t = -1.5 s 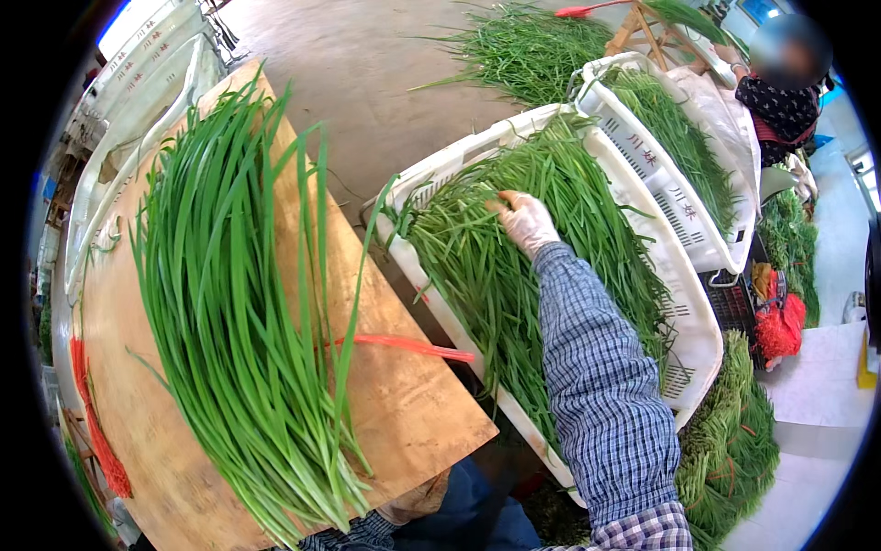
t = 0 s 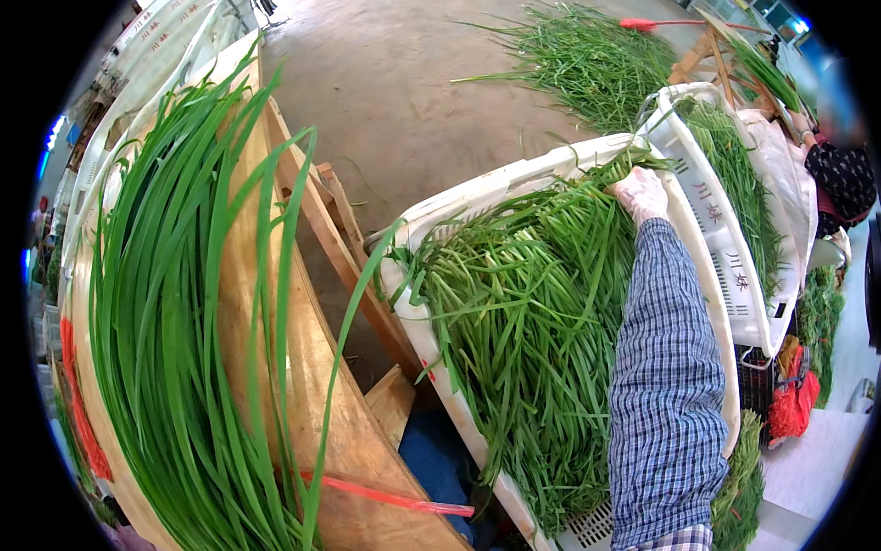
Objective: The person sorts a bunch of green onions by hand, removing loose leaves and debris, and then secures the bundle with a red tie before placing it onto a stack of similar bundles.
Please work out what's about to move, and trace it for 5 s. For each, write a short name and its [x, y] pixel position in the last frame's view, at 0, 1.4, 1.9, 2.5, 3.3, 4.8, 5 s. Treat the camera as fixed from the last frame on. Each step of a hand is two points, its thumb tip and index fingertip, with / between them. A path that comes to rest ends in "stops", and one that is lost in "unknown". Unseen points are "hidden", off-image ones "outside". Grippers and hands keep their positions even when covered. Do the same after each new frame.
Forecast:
bunch of green onions: [608, 227] [688, 330] [637, 499] outside outside outside hidden
left hand: [428, 509]/[435, 494] [436, 544]/[444, 534] [596, 469]/[558, 482] outside outside unknown
right hand: [614, 182]/[629, 182] [695, 332]/[734, 303] [613, 521]/[673, 515] outside outside outside unknown

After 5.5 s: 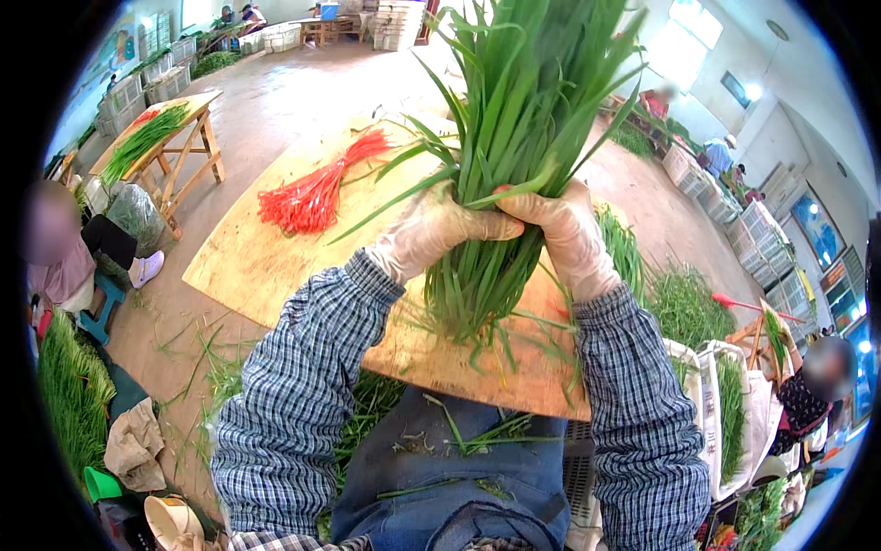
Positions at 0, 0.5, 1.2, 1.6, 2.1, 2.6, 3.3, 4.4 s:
bunch of green onions: [512, 158] [531, 135] [546, 154] [555, 159] [552, 164] [554, 166] [533, 204] [550, 164]
left hand: [521, 235]/[520, 187] [542, 219]/[527, 168] [549, 214]/[541, 171] [552, 219]/[547, 182] [554, 224]/[547, 195] [560, 194]/[535, 174] [58, 324]/[96, 246] [553, 168]/[548, 143]
right hand: [502, 194]/[497, 173] [526, 143]/[512, 123] [554, 121]/[538, 96] [571, 138]/[554, 102] [542, 148]/[535, 123] [530, 113]/[527, 115] [550, 108]/[538, 116] [541, 111]/[537, 96]

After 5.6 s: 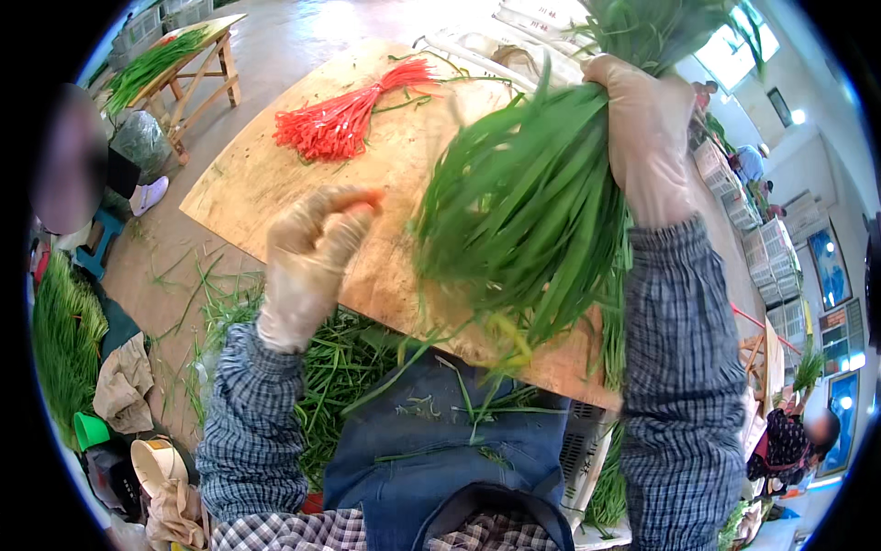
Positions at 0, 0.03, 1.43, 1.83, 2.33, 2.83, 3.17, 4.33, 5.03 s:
bunch of green onions: [551, 179] [539, 176] [597, 151] [602, 172] [614, 181] [619, 240] [615, 255] [610, 263] [616, 284]
left hand: [348, 212]/[355, 197] [360, 223]/[367, 208] [493, 251]/[494, 216] [460, 256]/[445, 225] [299, 323]/[310, 317] [444, 315]/[405, 231] [370, 324]/[387, 313] [390, 329]/[428, 278] [396, 388]/[463, 329]
right hand: [618, 52]/[621, 62] [609, 52]/[616, 59] [687, 11]/[690, 24] [711, 36]/[705, 45] [745, 73]/[735, 80] [767, 112]/[757, 128] [758, 116]/[750, 126] [778, 154]/[771, 164] [790, 170]/[772, 149]

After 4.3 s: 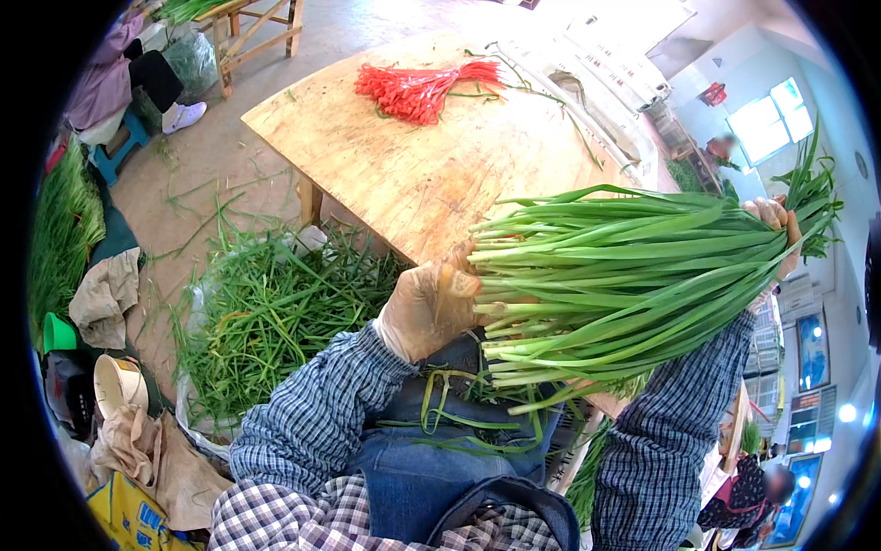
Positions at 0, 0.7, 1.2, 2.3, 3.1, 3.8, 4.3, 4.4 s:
bunch of green onions: [640, 275] [643, 293] [652, 315] [646, 310] [648, 316] [658, 339] [651, 353] [651, 354]
left hand: [462, 275]/[494, 245] [485, 315]/[533, 287] [406, 367]/[396, 357] [503, 293]/[501, 275] [537, 323]/[534, 292] [419, 293]/[427, 299] [463, 271]/[472, 239] [488, 253]/[501, 224]
right hand: [790, 215]/[783, 220] [797, 227]/[786, 208] [808, 260]/[803, 234] [798, 249]/[791, 219] [808, 266]/[802, 234] [822, 302]/[820, 268] [826, 314]/[824, 274] [826, 314]/[824, 274]

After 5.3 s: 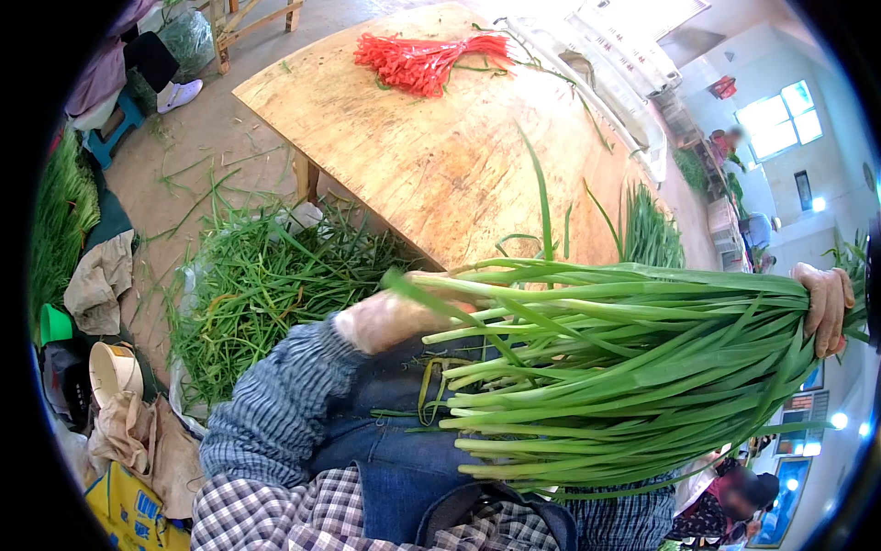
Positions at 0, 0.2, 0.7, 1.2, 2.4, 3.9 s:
left hand: [477, 321]/[499, 288] [507, 351]/[542, 324] [501, 351]/[535, 324] [474, 350]/[522, 330] [514, 306]/[515, 232] [503, 357]/[495, 346]
right hand: [846, 340]/[847, 308] [847, 340]/[849, 305] [839, 329]/[839, 298] [838, 335]/[839, 297] [840, 349]/[844, 313] [846, 359]/[851, 320]

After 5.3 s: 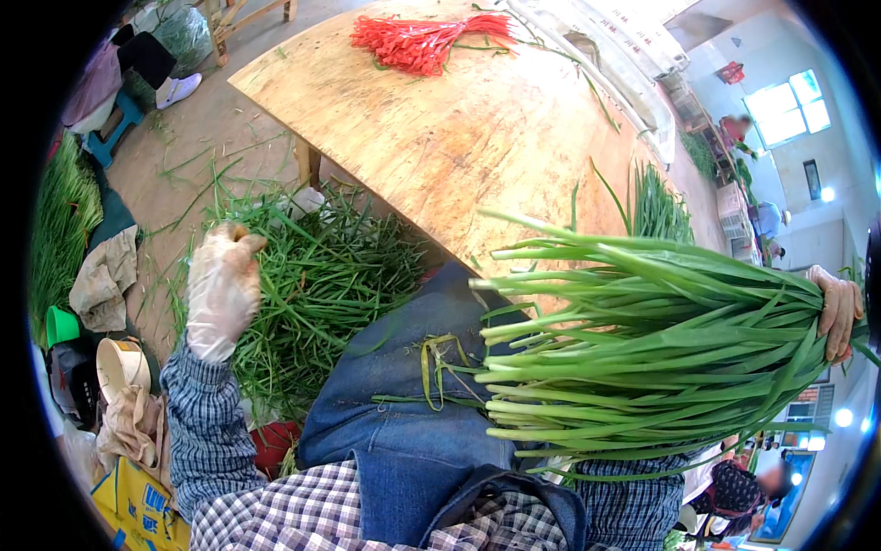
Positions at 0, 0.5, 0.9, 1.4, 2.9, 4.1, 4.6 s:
bunch of green onions: [661, 337] [600, 301] [562, 267] [567, 238] [543, 234] [528, 246] [525, 242]
left hand: [267, 257]/[276, 237] [428, 282]/[479, 284] [284, 291]/[300, 289] [506, 300]/[531, 228] [526, 288]/[551, 268] [442, 281]/[469, 262] [477, 267]/[486, 214]
right hand: [852, 346]/[857, 308] [751, 214]/[738, 190] [674, 194]/[666, 197] [655, 175]/[649, 179] [638, 175]/[638, 183] [646, 187]/[634, 191] [645, 192]/[637, 192]

